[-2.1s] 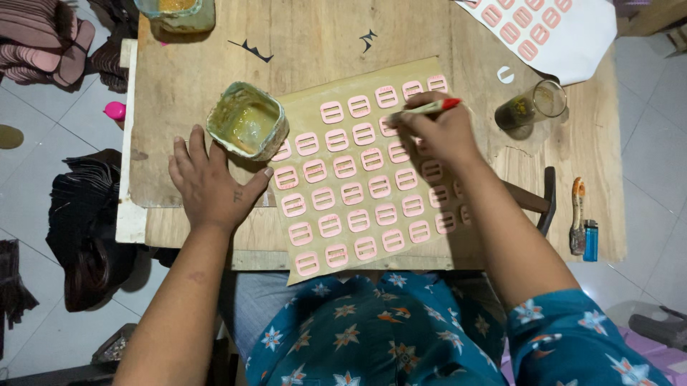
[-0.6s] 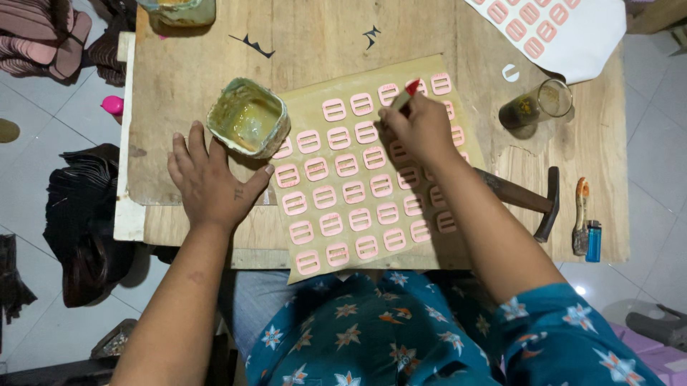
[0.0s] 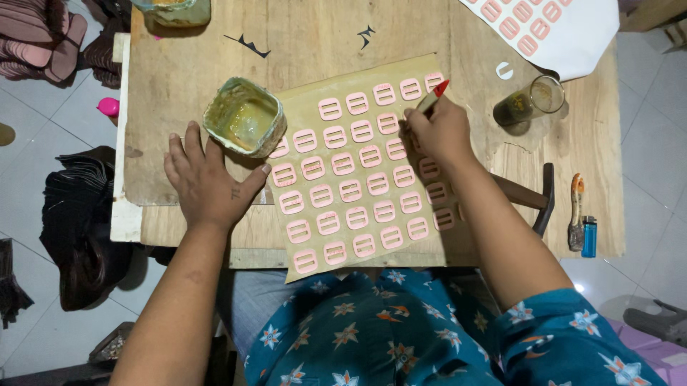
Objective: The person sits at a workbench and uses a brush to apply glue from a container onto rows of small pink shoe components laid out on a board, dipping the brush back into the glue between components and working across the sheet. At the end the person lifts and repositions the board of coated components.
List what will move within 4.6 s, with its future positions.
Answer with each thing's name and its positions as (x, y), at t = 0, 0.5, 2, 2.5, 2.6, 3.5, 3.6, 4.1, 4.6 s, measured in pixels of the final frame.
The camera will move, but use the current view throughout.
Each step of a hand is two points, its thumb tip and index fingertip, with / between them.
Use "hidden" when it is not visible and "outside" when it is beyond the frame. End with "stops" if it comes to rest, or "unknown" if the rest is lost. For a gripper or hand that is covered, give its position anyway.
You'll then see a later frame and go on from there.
glue brush with red-tipped handle: (427, 102) (424, 86) (388, 110) (382, 81) (395, 83) (400, 121) (387, 130) (383, 136) (408, 121)
right hand: (408, 108)/(417, 106) (403, 86)/(406, 83) (375, 116)/(379, 115) (361, 92)/(378, 91) (373, 95)/(392, 94) (387, 131)/(383, 125) (377, 134)/(375, 124) (371, 138)/(369, 131) (389, 127)/(391, 128)

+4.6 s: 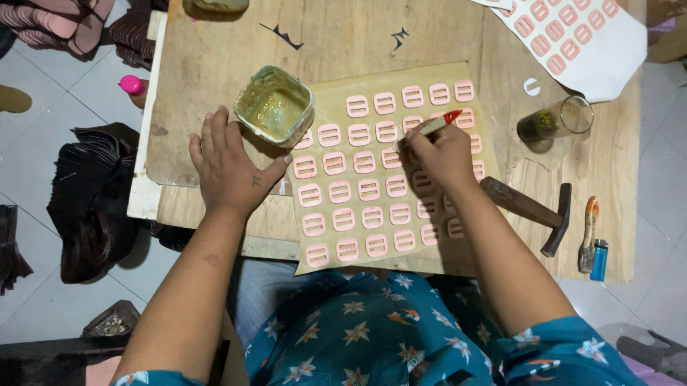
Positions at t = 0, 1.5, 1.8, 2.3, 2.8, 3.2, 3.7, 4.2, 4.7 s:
glue brush with red-tipped handle: (432, 127) (406, 135) (405, 141) (433, 110) (430, 154) (442, 114) (434, 148) (385, 167) (385, 188)
right hand: (412, 130)/(413, 132) (400, 145)/(393, 131) (397, 148)/(386, 137) (417, 118)/(422, 111) (417, 174)/(425, 173) (423, 125)/(430, 123) (416, 159)/(420, 159) (377, 172)/(380, 165) (378, 197)/(381, 191)

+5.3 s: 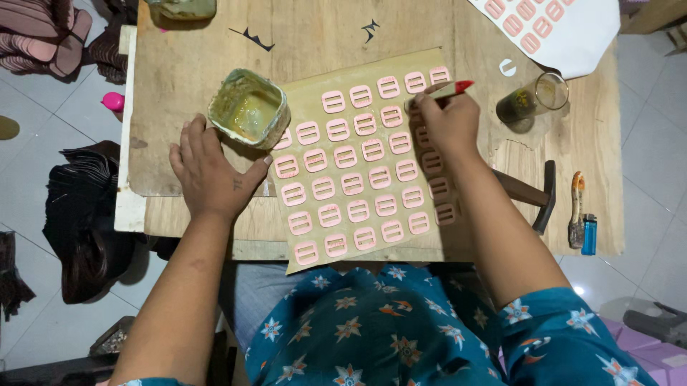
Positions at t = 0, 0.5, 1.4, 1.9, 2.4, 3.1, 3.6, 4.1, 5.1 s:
glue brush with red-tipped handle: (440, 93) (416, 88) (294, 67) (363, 126) (348, 103) (337, 117) (383, 106) (382, 100) (361, 119)
square plastic glue container: (249, 109) (249, 109) (249, 109) (252, 111) (216, 126) stops
left hand: (267, 162)/(212, 127) (268, 162)/(211, 124) (274, 160)/(214, 121) (285, 153)/(215, 108) (254, 160)/(180, 132) stops
right hand: (419, 97)/(421, 101) (392, 94)/(387, 97) (286, 81)/(287, 71) (357, 136)/(351, 121) (334, 109)/(341, 106) (340, 121)/(328, 119) (367, 114)/(368, 111) (361, 112)/(364, 110) (349, 129)/(347, 127)

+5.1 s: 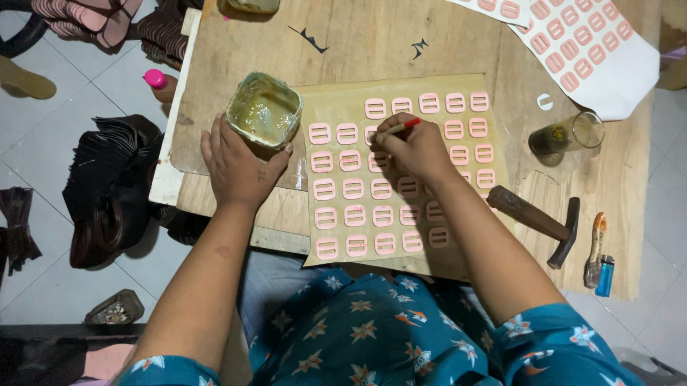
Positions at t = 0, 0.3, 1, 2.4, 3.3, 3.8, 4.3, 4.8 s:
glue brush with red-tipped handle: (396, 129) (417, 108) (411, 132) (383, 108) (381, 129) (297, 115) (376, 132) (354, 108)
square plastic glue container: (264, 112) (262, 111) (263, 111) (263, 111) (274, 113) (283, 118) (270, 112) (271, 112)
left hand: (289, 151)/(223, 113) (288, 150)/(223, 114) (289, 151)/(221, 113) (289, 151)/(223, 113) (295, 151)/(234, 103) (297, 161)/(243, 105) (293, 153)/(232, 110) (294, 153)/(232, 111)
right hand: (384, 137)/(381, 135) (402, 112)/(401, 110) (394, 138)/(393, 133) (369, 109)/(378, 117) (367, 132)/(367, 133) (286, 124)/(292, 99) (366, 137)/(359, 134) (343, 117)/(348, 116)

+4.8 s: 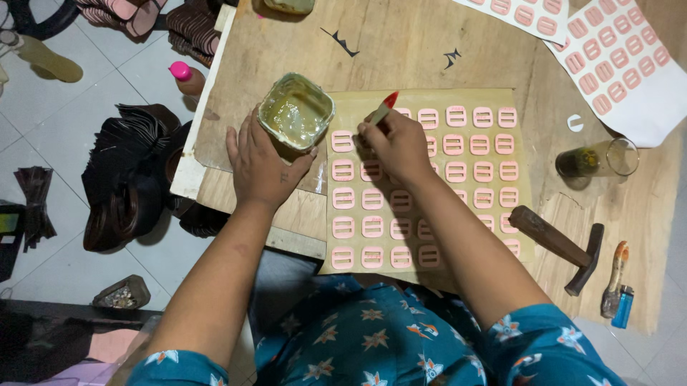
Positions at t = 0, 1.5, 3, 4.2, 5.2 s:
glue brush with red-tipped handle: (379, 115) (389, 123) (410, 115) (349, 137) (368, 135)
right hand: (366, 123)/(371, 122) (380, 139)/(383, 133) (390, 127)/(392, 128) (356, 147)/(342, 138) (359, 144)/(352, 137)

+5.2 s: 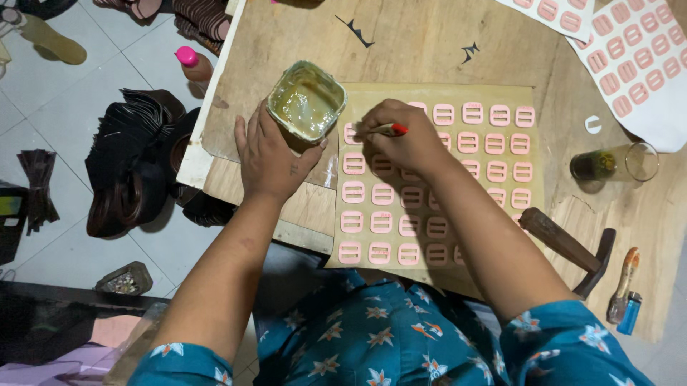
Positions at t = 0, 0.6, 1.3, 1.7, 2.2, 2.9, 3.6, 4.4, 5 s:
glue brush with red-tipped handle: (380, 130) (380, 138) (413, 121) (422, 130) (423, 112) (395, 132) (409, 136) (394, 148) (347, 102)
right hand: (370, 138)/(363, 131) (365, 145)/(361, 138) (395, 126)/(398, 117) (404, 139)/(409, 135) (401, 113)/(402, 113) (382, 129)/(382, 128) (400, 131)/(392, 131) (386, 147)/(383, 141) (334, 111)/(337, 98)

